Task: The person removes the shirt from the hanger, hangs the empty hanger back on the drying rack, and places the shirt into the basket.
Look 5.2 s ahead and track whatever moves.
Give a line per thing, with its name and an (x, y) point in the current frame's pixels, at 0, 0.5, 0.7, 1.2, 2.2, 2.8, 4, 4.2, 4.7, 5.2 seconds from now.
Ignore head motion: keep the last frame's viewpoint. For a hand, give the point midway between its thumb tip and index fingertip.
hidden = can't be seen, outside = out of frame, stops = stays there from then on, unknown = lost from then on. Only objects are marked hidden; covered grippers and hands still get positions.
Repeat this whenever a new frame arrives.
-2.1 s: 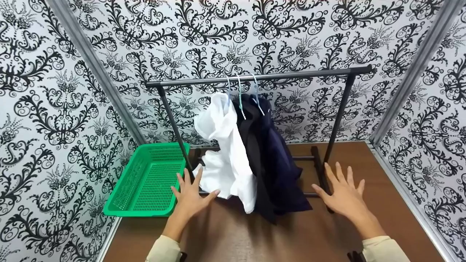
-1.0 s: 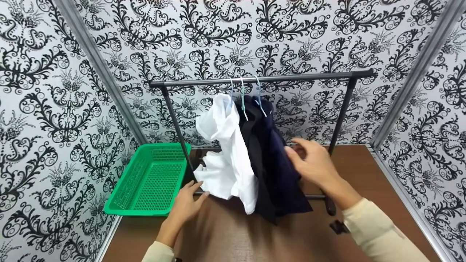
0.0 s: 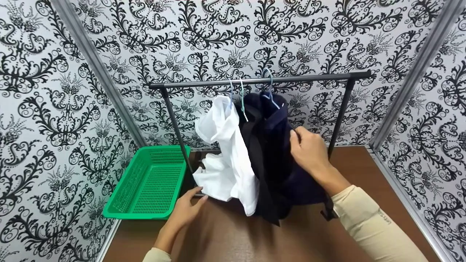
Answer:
navy blue shirt: (288, 156) (297, 149) (298, 149) (298, 148) (302, 153) (302, 159) (300, 165) (299, 165) stops
light blue wire hanger: (275, 104) (291, 103) (293, 104) (294, 104) (293, 117) (291, 124) (281, 140) (281, 140) (280, 144) (278, 144)
left hand: (206, 195) (206, 195) (207, 196) (205, 196) (213, 193) (253, 171) (256, 146) (262, 140) (279, 138) (277, 137)
right hand: (296, 138) (313, 140) (316, 140) (316, 139) (323, 151) (321, 156) (321, 160) (319, 159) (316, 162) (315, 162)

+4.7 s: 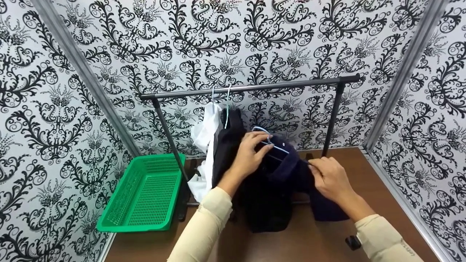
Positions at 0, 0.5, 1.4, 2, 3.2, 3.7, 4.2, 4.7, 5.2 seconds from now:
navy blue shirt: (295, 173) (294, 173) (289, 174) (290, 175) (295, 181) (298, 181) (300, 183) (298, 180) (297, 178)
light blue wire hanger: (275, 149) (273, 149) (275, 151) (273, 151) (264, 150) (262, 148) stops
left hand: (273, 143) (271, 142) (272, 142) (269, 142) (256, 142) (252, 140) (250, 141) (254, 140) (255, 140)
right hand: (311, 166) (310, 165) (292, 159) (298, 162) (304, 168) (308, 168) (310, 167) (307, 159) (316, 158)

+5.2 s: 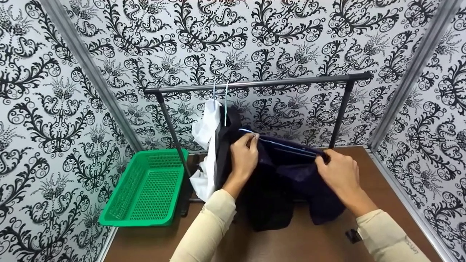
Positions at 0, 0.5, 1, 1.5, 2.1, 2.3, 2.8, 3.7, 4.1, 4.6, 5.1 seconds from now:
navy blue shirt: (302, 176) (303, 176) (303, 174) (299, 174) (296, 170) (296, 172) (293, 173) (289, 183) (290, 186) stops
light blue wire hanger: (267, 144) (266, 143) (265, 141) (261, 141) (259, 139) (259, 139) (259, 143) (267, 151) (271, 151) (276, 152) (280, 152)
left hand: (260, 137) (259, 136) (256, 136) (252, 135) (249, 134) (249, 134) (249, 135) (258, 137) (264, 138) (272, 139) (276, 139)
right hand: (322, 157) (325, 159) (325, 159) (321, 159) (324, 157) (322, 155) (317, 155) (315, 159) (301, 165) (298, 163) (305, 164)

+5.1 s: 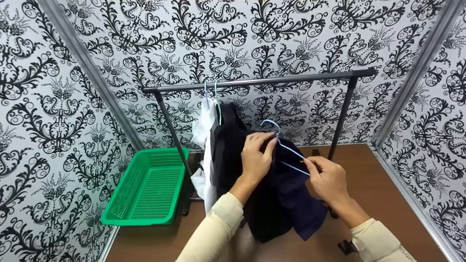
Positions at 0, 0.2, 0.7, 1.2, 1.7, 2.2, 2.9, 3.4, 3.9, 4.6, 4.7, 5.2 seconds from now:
light blue wire hanger: (280, 151) (282, 152) (283, 154) (291, 156) (303, 155) (320, 151) (332, 137) (321, 119) (311, 114) (310, 118) stops
left hand: (276, 138) (280, 139) (279, 145) (271, 146) (264, 147) (257, 146) (252, 146) (254, 147) (257, 146) (265, 149) (265, 148) (266, 153)
right hand: (307, 163) (308, 163) (310, 163) (323, 162) (337, 161) (354, 157) (364, 149) (354, 131) (339, 123) (333, 129) stops

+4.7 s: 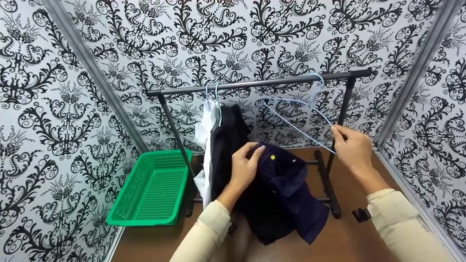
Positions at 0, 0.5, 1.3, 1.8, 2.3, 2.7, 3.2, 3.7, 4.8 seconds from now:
navy blue shirt: (293, 189) (293, 193) (299, 199) (297, 199) (295, 196) (296, 185) (274, 186) (245, 192) (177, 192)
left hand: (265, 148) (267, 153) (286, 183) (288, 200) (289, 196) (284, 184) (260, 188) (222, 184) (143, 183)
right hand: (333, 129) (335, 130) (329, 134) (315, 149) (314, 154) (316, 157) (314, 161) (308, 162) (313, 164)

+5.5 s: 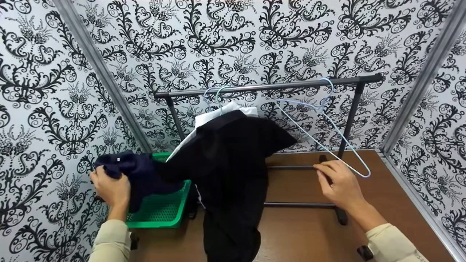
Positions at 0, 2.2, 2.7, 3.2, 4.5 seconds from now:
navy blue shirt: (138, 177) hidden (154, 197) hidden (150, 196)
right hand: (318, 171) (310, 183) (308, 187) (308, 191) (259, 177)

